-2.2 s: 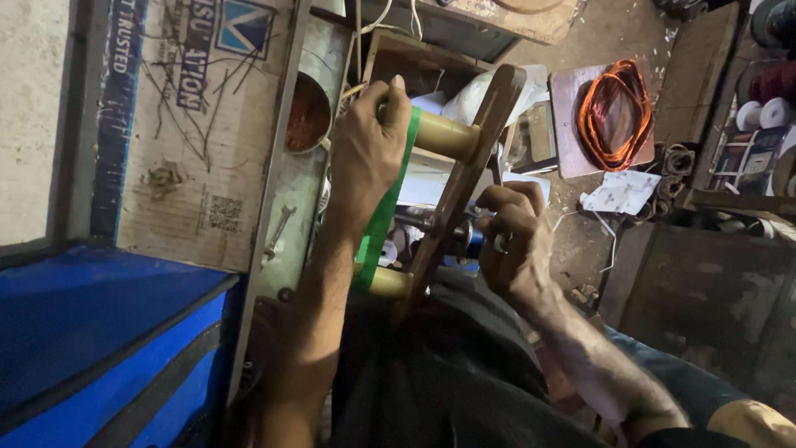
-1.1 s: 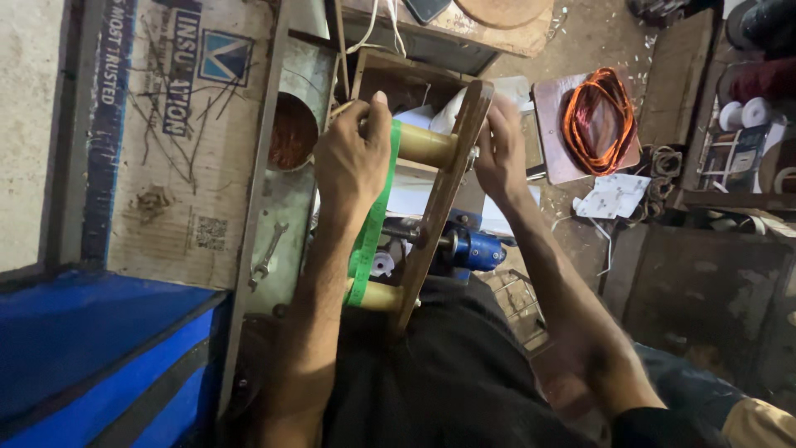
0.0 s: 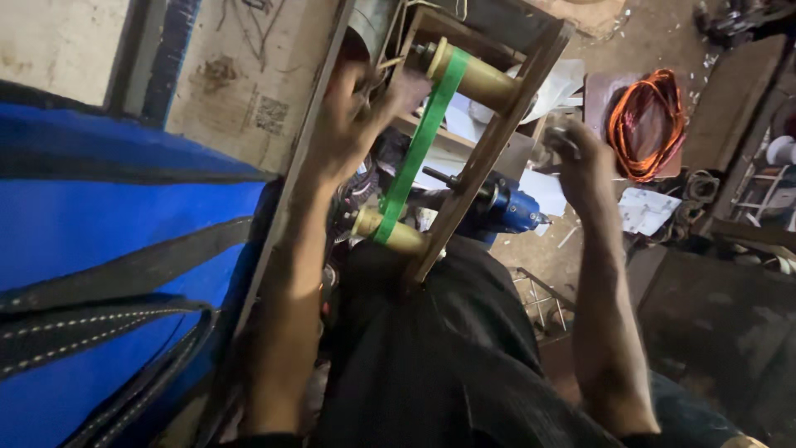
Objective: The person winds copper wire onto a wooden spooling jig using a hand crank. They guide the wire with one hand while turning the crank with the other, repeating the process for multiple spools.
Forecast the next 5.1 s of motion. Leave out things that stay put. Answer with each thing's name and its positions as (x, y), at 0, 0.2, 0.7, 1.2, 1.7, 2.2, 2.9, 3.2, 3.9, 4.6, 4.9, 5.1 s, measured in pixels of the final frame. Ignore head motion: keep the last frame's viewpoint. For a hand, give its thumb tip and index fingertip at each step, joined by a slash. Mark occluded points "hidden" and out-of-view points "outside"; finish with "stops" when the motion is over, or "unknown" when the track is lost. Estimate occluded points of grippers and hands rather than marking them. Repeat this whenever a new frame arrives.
wooden winding jig with two yellow spools: (485, 156) (485, 156) (485, 156) (485, 156) (485, 156) (485, 156) (485, 156) (457, 171) (455, 178) (469, 182) (463, 188) (470, 184)
green measuring tape: (422, 143) (425, 142) (428, 145) (418, 169) (405, 194) (419, 156) (404, 156) (405, 161) (403, 165) (413, 169) (411, 170) (417, 165)
steel open-ended wrench: (553, 143) (606, 213) (458, 270) (386, 267) (364, 303) (459, 278) hidden hidden (602, 221) (537, 91) (557, 78) (571, 99)
left hand: (395, 99)/(383, 82) (381, 235)/(376, 207) (395, 214)/(398, 190) (402, 225)/(398, 212) (395, 232)/(393, 214) (391, 223)/(391, 206) (369, 67)/(386, 73) (430, 71)/(392, 8) (425, 56)/(418, 79) (441, 56)/(434, 87) (438, 58)/(430, 89) (444, 47)/(436, 69)
right hand: (557, 144)/(556, 129) (608, 199)/(605, 207) (454, 281)/(451, 273) (373, 276)/(375, 254) (358, 312)/(353, 300) (463, 293)/(463, 279) (490, 328)/(490, 319) (495, 309)/(496, 299) (633, 211)/(623, 216) (578, 24)/(550, 37) (542, 61)/(580, 38) (546, 77)/(593, 62)

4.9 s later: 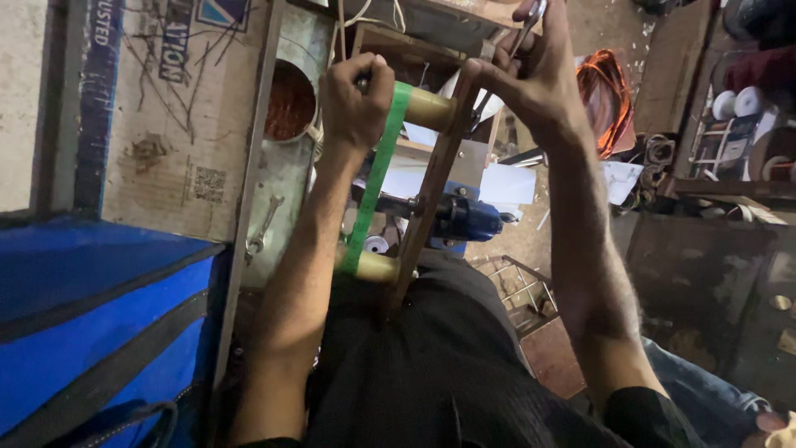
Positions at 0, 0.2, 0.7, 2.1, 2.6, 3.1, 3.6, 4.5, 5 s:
wooden winding jig with two yellow spools: (434, 187) (440, 182) (457, 164) (443, 174) (446, 168) stops
green measuring tape: (376, 180) (380, 175) (390, 164) (378, 173) (383, 166) (395, 172) (392, 166) (369, 190) (404, 287)
steel open-ended wrench: (507, 62) (525, 83) (486, 163) (480, 95) (614, 217) (476, 271) hidden hidden (414, 334)
left hand: (381, 60)/(379, 92) (383, 48)/(380, 71) (400, 36)/(396, 62) (384, 50)/(378, 79) (350, 213)/(341, 218) (384, 251)/(368, 230) (376, 249)/(370, 237) (360, 252)/(356, 240) (365, 347)/(363, 356)
right hand: (488, 48)/(524, 16) (496, 64)/(541, 42) (454, 204)/(471, 193) (468, 18)/(463, 51) (625, 185)/(614, 190) (466, 274)/(465, 269) (350, 267)/(348, 257) (347, 328)/(329, 315) (452, 319)/(412, 335)

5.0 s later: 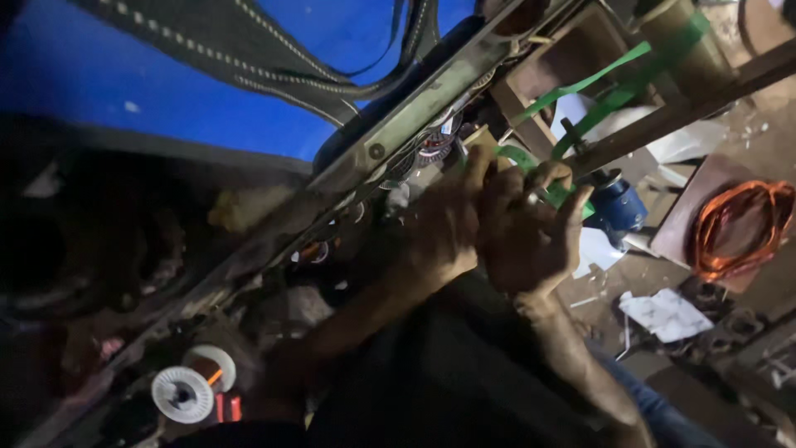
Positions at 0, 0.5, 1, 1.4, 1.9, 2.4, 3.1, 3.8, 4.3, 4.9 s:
wooden winding jig with two yellow spools: (678, 115) (678, 115) (678, 115) (678, 115) (678, 115) (678, 115) (678, 115) (678, 115) (678, 115) (604, 140)
green measuring tape: (560, 149) (565, 253) (574, 259) (531, 272) (438, 364) outside hidden hidden hidden hidden
steel open-ended wrench: (529, 199) (520, 285) hidden hidden hidden hidden hidden (231, 176) stops
thin copper wire: hidden hidden hidden hidden hidden hidden hidden (475, 311) (523, 306) (385, 241)
left hand: (489, 173)/(502, 161) (523, 296)/(516, 295) (288, 325)/(255, 304) (283, 353)/(250, 300) outside outside (392, 394)/(382, 364) (458, 317)/(451, 298) (527, 354)/(527, 287) (372, 249)/(371, 234)
right hand: (590, 192)/(537, 189) (586, 316)/(565, 294) (545, 335)/(521, 320) (493, 322)/(487, 304) outside/(458, 417) (452, 243)/(452, 235) (507, 284)/(498, 293) (537, 307)/(523, 298) (515, 323)/(507, 310) (520, 218)/(503, 206)

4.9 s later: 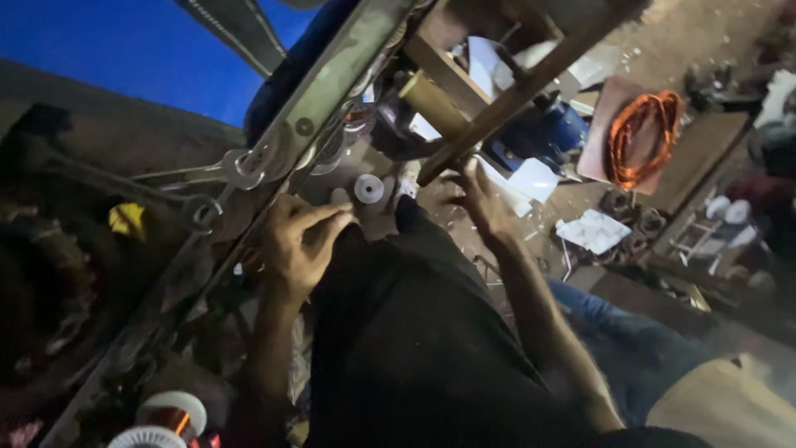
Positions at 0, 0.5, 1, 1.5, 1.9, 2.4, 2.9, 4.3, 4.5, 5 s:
wooden winding jig with two yellow spools: (529, 85) (510, 92) (506, 80) (499, 82) (498, 83) (510, 75) (477, 105) (451, 109) (447, 109) (461, 118)
thin copper wire: (361, 209) (350, 197) (361, 179) (349, 160) (351, 154) (398, 180) hidden (387, 237) (383, 225) (353, 206)
left hand: (349, 220)/(345, 204) (339, 207)/(339, 200) (357, 184)/(356, 171) (341, 160)/(344, 162) (348, 161)/(339, 157) (384, 182)/(385, 165) (375, 187)/(372, 181) (374, 236)/(382, 237) (374, 253)/(379, 243) (354, 184)/(357, 170)
right hand: (478, 164)/(457, 159) (423, 181)/(447, 145) (425, 180)/(408, 167) (414, 177)/(408, 163) (416, 176)/(411, 158) (423, 196)/(425, 186) (399, 220)/(398, 205) (391, 269)/(384, 251) (400, 238)/(388, 220) (459, 203)/(445, 181)

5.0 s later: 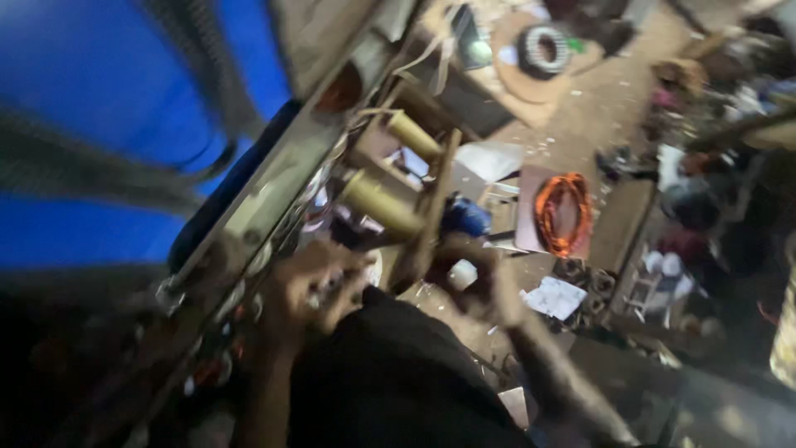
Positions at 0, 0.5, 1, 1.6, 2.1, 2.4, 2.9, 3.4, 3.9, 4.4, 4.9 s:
wooden winding jig with two yellow spools: (432, 205) (465, 155) (465, 145) (420, 181) (433, 180) (463, 156) (432, 182) (439, 174) (442, 168) (434, 176) (444, 167)
dark metal hand crank: (472, 247) (471, 243) (469, 228) (474, 240) (503, 207) (497, 209) (471, 237) (498, 218) (475, 222) (489, 237) (489, 211)
thin copper wire: (351, 299) (323, 286) (286, 324) (305, 307) (308, 301) (312, 306) (307, 301) (315, 297) (309, 303) stops
left hand: (355, 284)/(355, 271) (319, 301)/(318, 292) (283, 335)/(286, 327) (302, 313)/(301, 316) (299, 316)/(305, 306) (307, 319)/(306, 309) (306, 305)/(305, 319) (312, 301)/(311, 306) (307, 306)/(298, 324) (307, 301)/(303, 320) (307, 302)/(304, 317)
right hand: (446, 284)/(431, 268) (457, 251)/(472, 222) (440, 251)/(477, 234) (470, 266)/(477, 251) (512, 192)/(510, 188) (488, 202)/(487, 201) (457, 268)/(453, 264) (526, 192)/(531, 194) (459, 232)/(457, 232) (516, 234)/(509, 230) (478, 201)/(478, 202)

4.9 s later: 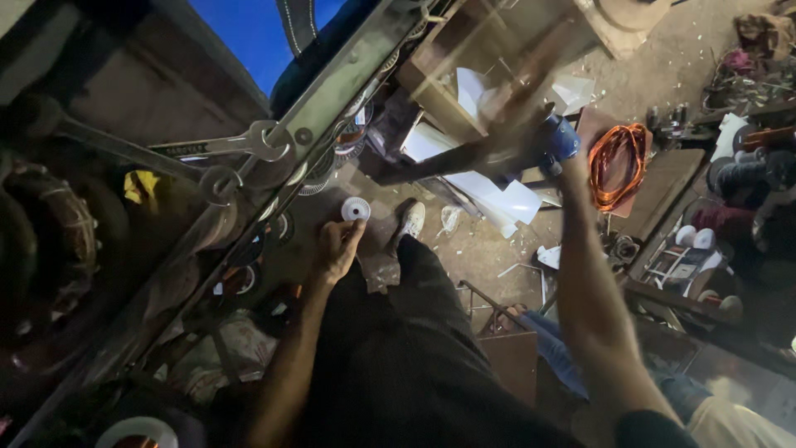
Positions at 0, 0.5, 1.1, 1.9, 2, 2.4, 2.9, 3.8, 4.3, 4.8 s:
dark metal hand crank: (553, 162) (546, 185) (560, 168) (583, 163) (581, 153) (530, 173) (575, 176) (551, 185) (567, 146) (542, 182)
right hand: (546, 148)/(545, 149) (550, 205)/(544, 204) (555, 147)/(554, 148) (625, 147)/(625, 147) (607, 139)/(610, 139) (517, 182)/(519, 186) (618, 167)/(614, 158) (550, 207)/(548, 201) (569, 142)/(570, 142) (531, 211)/(529, 203)

